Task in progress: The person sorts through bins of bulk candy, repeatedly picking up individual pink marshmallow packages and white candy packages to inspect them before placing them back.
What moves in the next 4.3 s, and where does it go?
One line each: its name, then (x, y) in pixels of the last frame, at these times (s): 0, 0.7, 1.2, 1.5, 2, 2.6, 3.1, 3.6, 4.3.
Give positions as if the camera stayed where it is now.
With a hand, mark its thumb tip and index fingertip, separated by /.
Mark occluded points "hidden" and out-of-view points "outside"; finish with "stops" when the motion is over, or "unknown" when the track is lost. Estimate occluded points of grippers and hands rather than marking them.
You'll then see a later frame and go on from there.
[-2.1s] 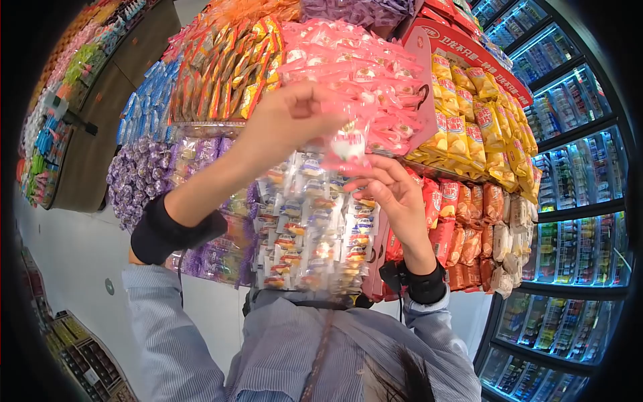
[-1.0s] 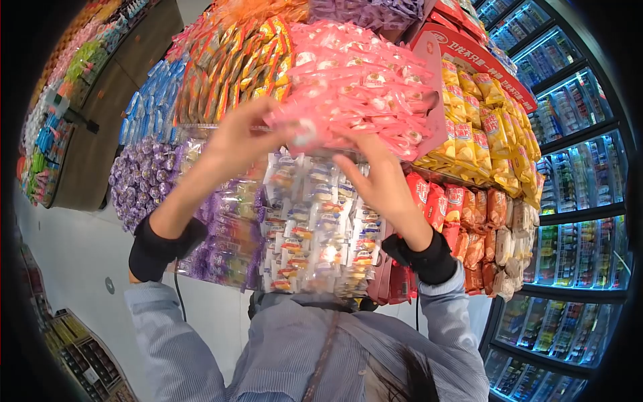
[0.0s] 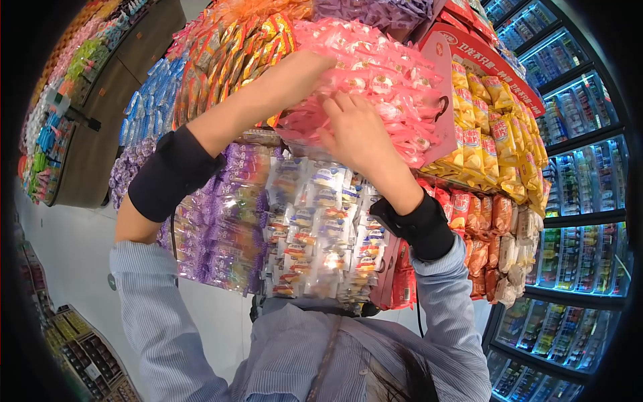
pink marshmallow packet: hidden hidden hidden (355, 15) (334, 222) (322, 240) (324, 230) (338, 215) (420, 164)
left hand: (322, 79)/(325, 69) (341, 57)/(340, 47) (342, 31)/(337, 19) (349, 12)/outside (303, 221)/(315, 210) (314, 224)/(317, 218) (317, 209)/(321, 209) (324, 221)/(327, 206) (376, 154)/(379, 134)
right hand: (326, 128)/(326, 96) (324, 130)/(327, 101) (324, 131)/(327, 100) (334, 137)/(338, 109) (351, 227)/(340, 210) (324, 260)/(317, 251) (327, 248)/(318, 253) (335, 238)/(329, 236) (426, 177)/(435, 157)

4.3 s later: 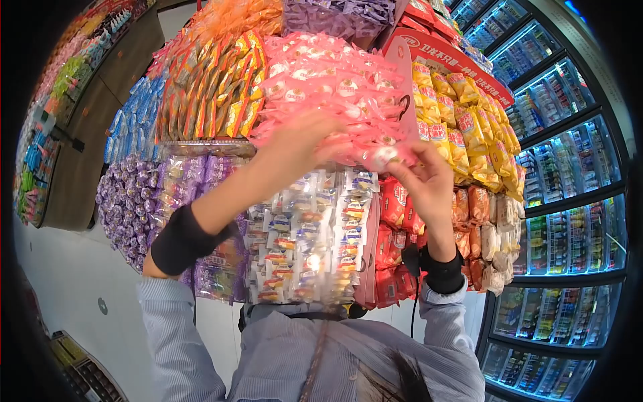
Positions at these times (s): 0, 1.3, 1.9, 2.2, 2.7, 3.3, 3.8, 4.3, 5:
pink marshmallow packet: (383, 157) (405, 69) hidden hidden hidden hidden hidden hidden hidden
pink marshmallow packet: hidden hidden hidden hidden hidden (309, 28) (306, 121) (296, 241) (300, 244)
left hand: (340, 151)/(341, 132) (363, 103)/(367, 86) (357, 117)/(362, 104) (353, 115)/(365, 105) (312, 31)/(311, 25) (302, 26)/(298, 22) (303, 95)/(298, 99) (287, 222)/(284, 223) (276, 240)/(282, 230)
right hand: (390, 167)/(397, 149) (416, 78)/(422, 68) (370, 82)/(369, 78) (370, 89)/(369, 87) (351, 170)/(348, 159) (355, 176)/(352, 162) (349, 191)/(341, 163) (314, 247)/(306, 235) (306, 263)/(304, 249)

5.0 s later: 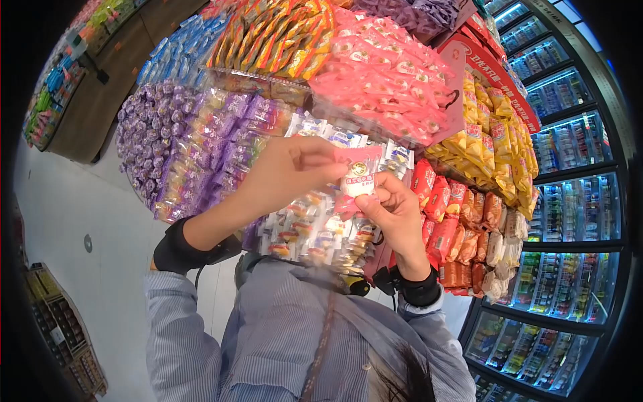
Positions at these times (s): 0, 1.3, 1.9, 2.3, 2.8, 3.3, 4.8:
pink marshmallow packet: (358, 179) (356, 174) (403, 1) (375, 8) (363, 21) hidden hidden
left hand: (338, 167)/(341, 162) (337, 169)/(343, 162) (352, 34)/(350, 20) (369, 47)/(362, 36) (368, 49)/(358, 45) (369, 49)/(360, 45) (369, 19)/(371, 14)
right hand: (358, 200)/(358, 186) (361, 180)/(366, 159) outside (380, 8)/(386, 4) (372, 30)/(375, 24) (379, 11)/(378, 8) (400, 136)/(398, 123)

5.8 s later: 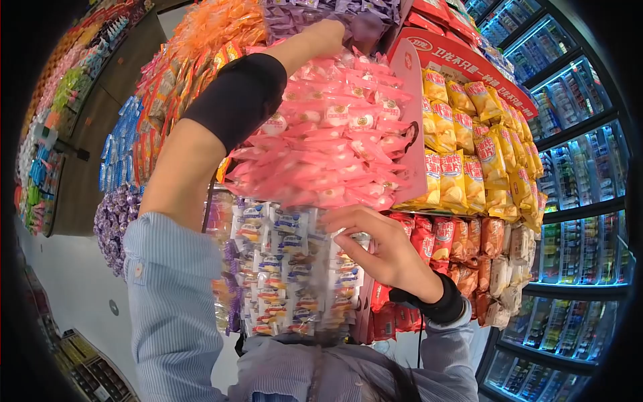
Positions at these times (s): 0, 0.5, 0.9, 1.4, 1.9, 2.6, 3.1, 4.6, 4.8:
pink marshmallow packet: hidden (352, 18) (320, 246) (306, 267) (307, 267) (314, 266) (342, 27) (338, 60) (338, 60)
pink marshmallow packet: hidden hidden hidden hidden hidden hidden hidden (330, 32) (322, 19)
left hand: (339, 47)/(331, 42) (330, 2)/(315, 5) (282, 267)/(290, 265) (282, 298)/(290, 297) (284, 298)/(293, 295) (305, 267)/(309, 243) (336, 21)/(330, 16) (322, 34)/(312, 26) (323, 28)/(307, 19)
right hand: (344, 240)/(332, 227) (356, 223)/(342, 195) (361, 227)/(336, 202) (330, 249)/(328, 244) (326, 252)/(331, 251) (340, 262)/(335, 247) (349, 246)/(343, 226) (357, 232)/(349, 219) (358, 233)/(350, 222)

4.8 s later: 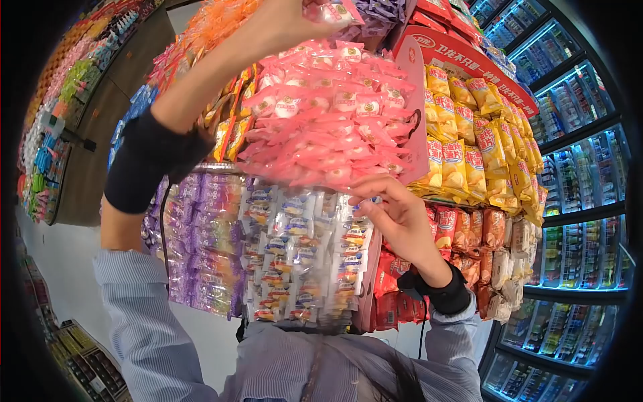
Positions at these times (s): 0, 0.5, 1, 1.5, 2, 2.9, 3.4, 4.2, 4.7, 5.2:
pink marshmallow packet: (335, 13) (301, 239) (288, 260) (289, 252) (279, 242) (320, 83) (316, 93) hidden hidden hidden
left hand: (335, 21)/(321, 13) (297, 257)/(285, 228) (281, 273)/(281, 250) (281, 269)/(279, 248) (269, 258)/(269, 238) (253, 254)/(251, 236) (256, 257)/(255, 239) (260, 257)/(257, 238) (274, 27)/(264, 26) (281, 35)/(275, 30)
right hand: (364, 205)/(357, 194) (316, 225)/(313, 203) (286, 243)/(290, 235) (282, 233)/(287, 229) (276, 242)/(278, 228) (319, 86)/(324, 75) (321, 91)/(323, 88) (331, 113)/(328, 94) (298, 197)/(295, 180) (322, 186)/(317, 173)

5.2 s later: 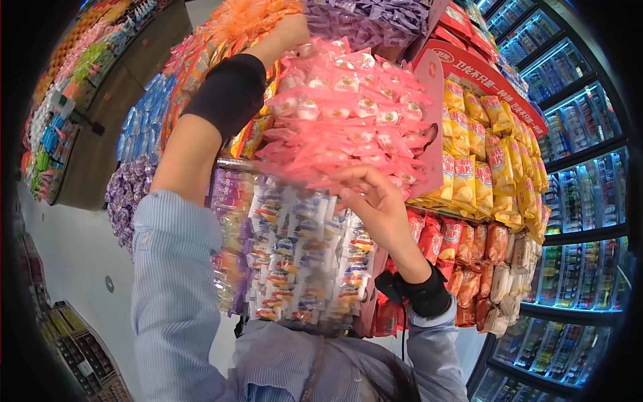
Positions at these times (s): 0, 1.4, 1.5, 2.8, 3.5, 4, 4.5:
pink marshmallow packet: hidden (300, 207) (301, 204) (366, 40) (381, 62) hidden hidden
left hand: (304, 37)/(299, 31) (283, 188)/(292, 179) (283, 186)/(293, 174) (371, 35)/(373, 28) (377, 56)/(379, 52) (396, 70)/(399, 70) (400, 56)/(403, 52)
right hand: (341, 191)/(338, 178) (305, 221)/(292, 224) (305, 220)/(291, 223) (328, 192)/(316, 178) (338, 195)/(323, 184) (361, 186)/(347, 176) (356, 190)/(342, 179)

